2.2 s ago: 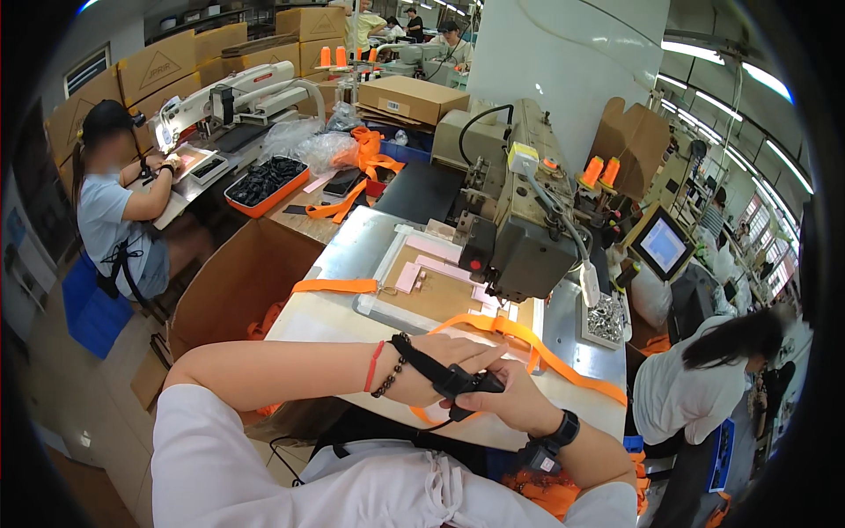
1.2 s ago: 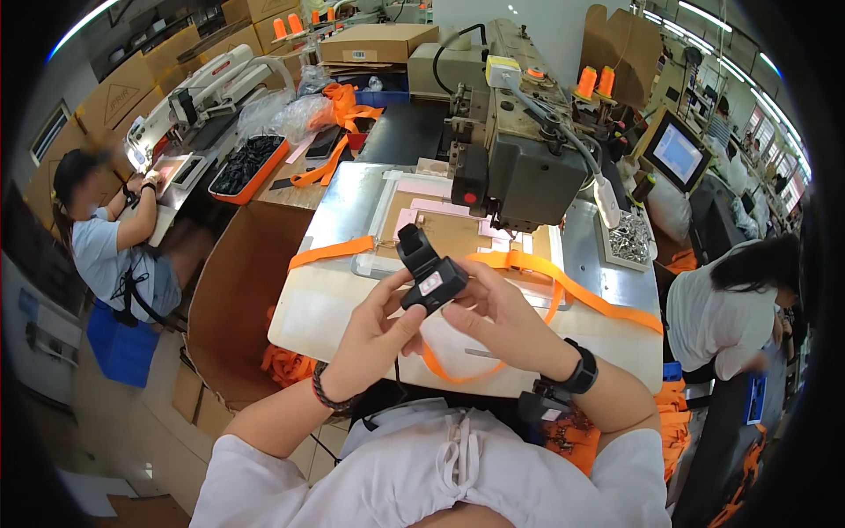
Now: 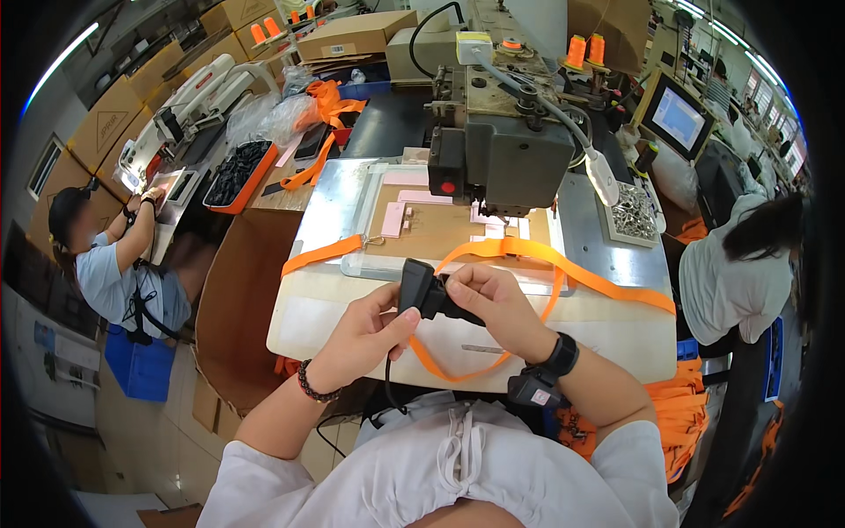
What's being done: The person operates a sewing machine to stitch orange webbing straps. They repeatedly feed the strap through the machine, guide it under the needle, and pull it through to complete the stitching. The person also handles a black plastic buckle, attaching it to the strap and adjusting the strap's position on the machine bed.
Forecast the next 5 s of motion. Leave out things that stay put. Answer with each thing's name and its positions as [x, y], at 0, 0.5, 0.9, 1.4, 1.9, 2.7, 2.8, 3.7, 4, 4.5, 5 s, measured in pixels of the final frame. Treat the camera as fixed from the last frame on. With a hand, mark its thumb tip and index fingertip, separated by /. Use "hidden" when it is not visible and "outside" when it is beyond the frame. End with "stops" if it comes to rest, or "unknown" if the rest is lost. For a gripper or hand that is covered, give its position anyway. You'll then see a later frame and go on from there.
black wrist camera with strap: [422, 290] [404, 307] [413, 311] [404, 303] [414, 314] [404, 303] [411, 306] [420, 297] [432, 307] [431, 312] [428, 285]
left hand: [417, 314]/[419, 291] [396, 334]/[412, 294] [412, 347]/[415, 291] [408, 330]/[407, 282] [413, 347]/[416, 296] [399, 330]/[404, 284] [406, 331]/[409, 283] [414, 331]/[410, 280] [422, 341]/[421, 291] [425, 341]/[420, 288] [425, 314]/[421, 290]
right hand: [451, 288]/[446, 290] [454, 331]/[460, 279] [427, 359]/[450, 337] [426, 368]/[439, 337] [461, 301]/[459, 278] [473, 288]/[456, 272] [462, 299]/[445, 263] [446, 338]/[467, 269] [432, 348]/[452, 285] [444, 350]/[469, 344] [440, 320]/[451, 269]

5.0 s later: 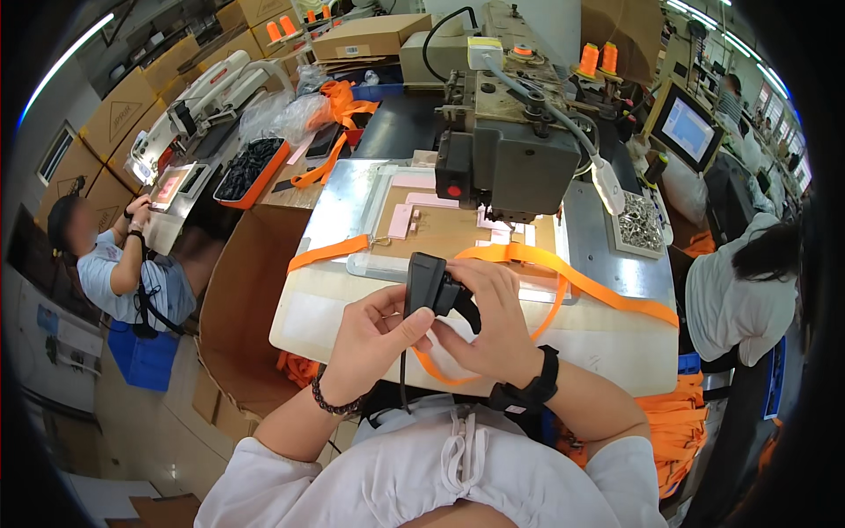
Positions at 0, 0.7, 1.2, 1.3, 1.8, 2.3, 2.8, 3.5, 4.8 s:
black wrist camera with strap: [430, 286] [439, 281] [451, 279] [451, 279] [454, 274] [500, 270] [449, 297] [534, 410] [455, 320]
left hand: [427, 315]/[424, 292] [417, 290]/[433, 306] [430, 285]/[443, 311] [430, 286]/[444, 310] [421, 270]/[438, 304] [402, 352]/[451, 356] [395, 364]/[396, 314] [439, 390]/[467, 372] [197, 409]/[208, 406]
right hand: [441, 322]/[454, 271] [442, 318]/[462, 264] [449, 313]/[473, 254] [449, 313]/[474, 253] [457, 308]/[480, 244] [490, 307]/[527, 260] [498, 382]/[506, 264] [564, 340]/[496, 301] [461, 334]/[453, 340]

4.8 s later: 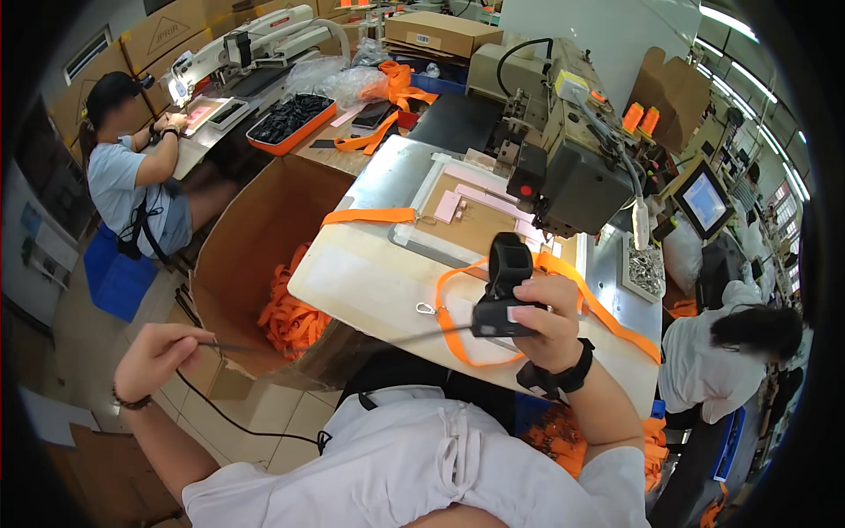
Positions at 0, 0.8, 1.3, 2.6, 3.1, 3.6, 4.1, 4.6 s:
black wrist camera with strap: [506, 301] [447, 292] [466, 323] [462, 347] [468, 332] [408, 350] [402, 350] [421, 399]
left hand: [190, 345]/[203, 344] [436, 320]/[441, 289] [428, 338]/[442, 307] [457, 311]/[462, 255] [502, 239]/[455, 164] [481, 224]/[510, 191] [570, 258]/[587, 262] [621, 334]/[635, 344]
right hand: [499, 318]/[507, 316] [446, 318]/[454, 280] [470, 356]/[463, 298] [466, 378]/[468, 328] [466, 370]/[475, 313] [420, 379]/[421, 326] [440, 343]/[429, 309] [450, 312]/[424, 312]

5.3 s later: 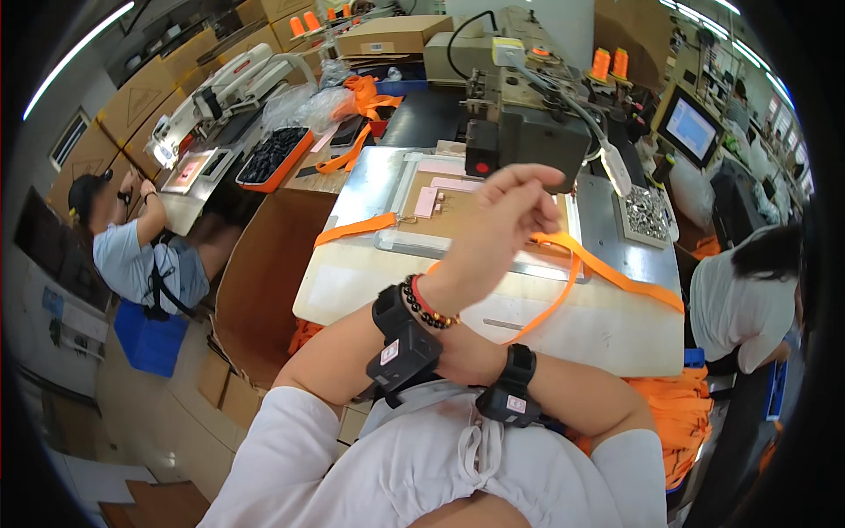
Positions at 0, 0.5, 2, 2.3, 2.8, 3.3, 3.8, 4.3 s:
black wrist camera with strap: [400, 348] [409, 328] [430, 422] [435, 372] [463, 287] [434, 302] [409, 313] [401, 348]
left hand: [535, 183]/[559, 176] [511, 173]/[528, 167] [581, 437]/[591, 440] [590, 337]/[606, 340] [513, 188]/[522, 174] [487, 180]/[500, 180] [489, 172]/[504, 166] [504, 185]/[520, 181]
right hand: [404, 352]/[387, 337] [434, 310]/[412, 305] [461, 349]/[470, 345] [454, 316]/[447, 308] [472, 281]/[454, 284] [435, 305]/[439, 303] [451, 300]/[424, 289] [433, 311]/[417, 299]

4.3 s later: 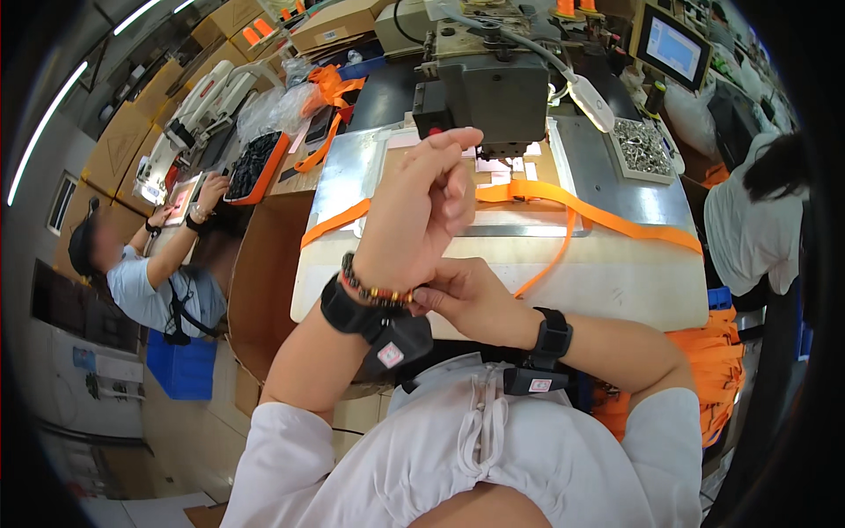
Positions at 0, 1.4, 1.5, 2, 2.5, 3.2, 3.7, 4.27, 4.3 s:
black wrist camera with strap: [389, 339] [434, 402] [435, 394] [445, 357] [437, 387] [437, 405] [441, 402] [426, 397] [424, 395]
left hand: [454, 148]/[476, 139] [608, 257]/[630, 261] [592, 233]/[618, 238] [541, 158]/[574, 157] [605, 254]/[632, 261] [628, 322]/[648, 334] [626, 317]/[649, 328] [599, 271]/[633, 290] [593, 263]/[630, 281]
right hand: [417, 296]/[398, 286] [451, 321]/[439, 311] [458, 308]/[443, 303] [438, 283]/[420, 264] [439, 271]/[423, 273] [439, 327]/[444, 318] [438, 319]/[450, 296] [459, 289]/[461, 305] [460, 285]/[460, 301]

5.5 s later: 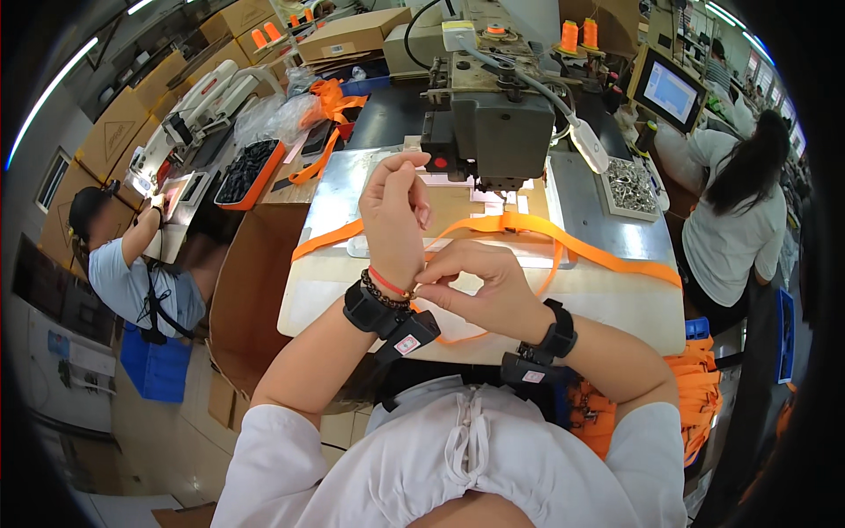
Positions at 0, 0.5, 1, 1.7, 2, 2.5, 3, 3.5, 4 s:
black wrist camera with strap: [403, 333] [406, 321] [416, 319] [418, 325] [416, 311] [434, 351] [429, 308] [439, 300] [387, 330]
orange webbing strap with buckle: [512, 222] [512, 222] [518, 223] [523, 227] [527, 233] [515, 232] [530, 223] [529, 224] [555, 208]
left hand: [407, 165]/[425, 161] [434, 177]/[448, 177] [479, 217]/[484, 216] [505, 256]/[505, 229] [505, 243]/[509, 239] [487, 233]/[493, 225] [508, 221]/[517, 224] [511, 209]/[519, 224] [475, 230]/[490, 242]
right hand: [426, 292]/[416, 285] [431, 290]/[396, 269] [547, 242]/[547, 226] [528, 237]/[529, 223] [534, 235]/[536, 230] [526, 246]/[524, 227] [533, 231]/[530, 211] [532, 231]/[530, 218] [556, 210]/[551, 205]

